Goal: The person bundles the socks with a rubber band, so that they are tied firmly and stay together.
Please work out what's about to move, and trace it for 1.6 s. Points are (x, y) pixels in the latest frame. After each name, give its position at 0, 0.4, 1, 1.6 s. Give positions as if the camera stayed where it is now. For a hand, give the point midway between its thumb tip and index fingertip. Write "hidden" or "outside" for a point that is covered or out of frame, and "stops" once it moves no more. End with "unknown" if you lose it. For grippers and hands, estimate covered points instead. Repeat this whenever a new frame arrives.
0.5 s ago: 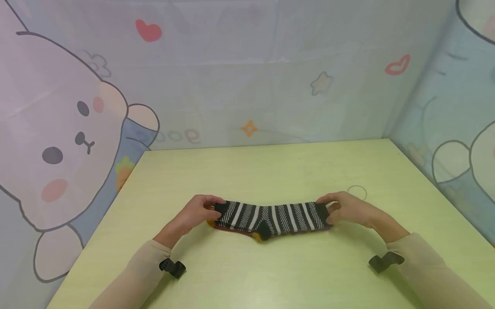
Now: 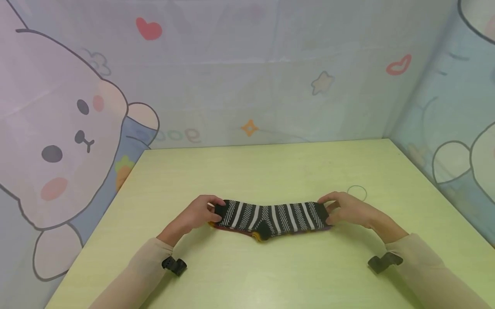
left hand: (223, 209) (222, 208) (220, 207) (227, 184)
right hand: (315, 208) (315, 208) (316, 204) (311, 180)

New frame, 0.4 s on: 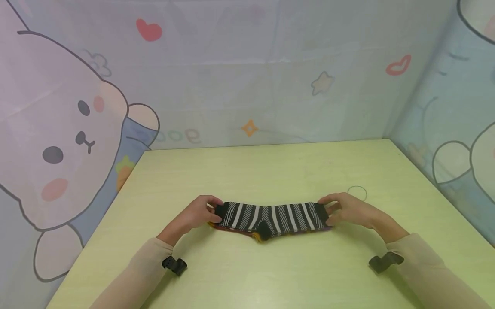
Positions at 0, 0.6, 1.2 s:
left hand: (222, 209) (221, 207) (227, 185)
right hand: (315, 208) (316, 204) (312, 180)

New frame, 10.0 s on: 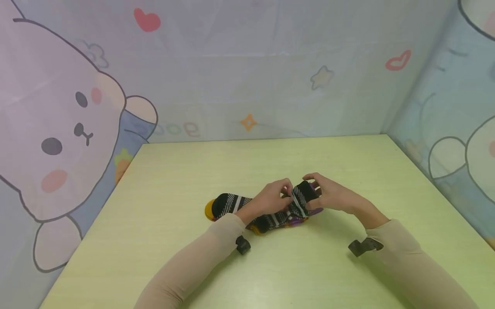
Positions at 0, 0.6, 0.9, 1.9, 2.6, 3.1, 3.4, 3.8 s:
thin green rubber band: (299, 202) hidden hidden (304, 202) (304, 204) (314, 196) (315, 194) (320, 191)
left hand: (287, 195) (299, 190) (303, 190) (294, 201) (289, 201) stops
right hand: (299, 189) (301, 182) (304, 183) (300, 199) (300, 205) (323, 199) (322, 188) (332, 187)

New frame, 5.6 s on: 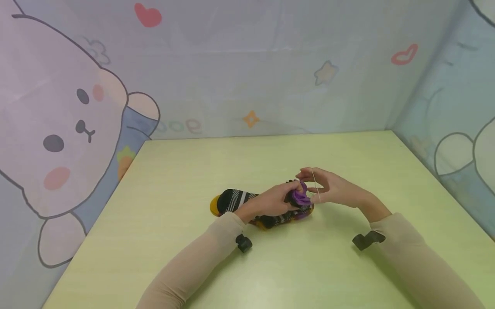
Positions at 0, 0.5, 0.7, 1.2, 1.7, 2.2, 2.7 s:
black-and-white striped sock: (275, 219) (274, 219) (274, 219) (276, 217) (276, 220) (277, 220) (268, 197)
stack of colorful socks: (271, 219) (271, 219) (271, 219) (274, 217) (274, 219) (273, 219) (270, 204)
thin green rubber band: (316, 186) (312, 192) stops
left hand: (294, 201) (294, 187) (293, 189) (289, 191) (290, 200) (290, 200) (290, 210)
right hand: (299, 180) (298, 186) (296, 185) (301, 190) (304, 198) (307, 195) (305, 192)

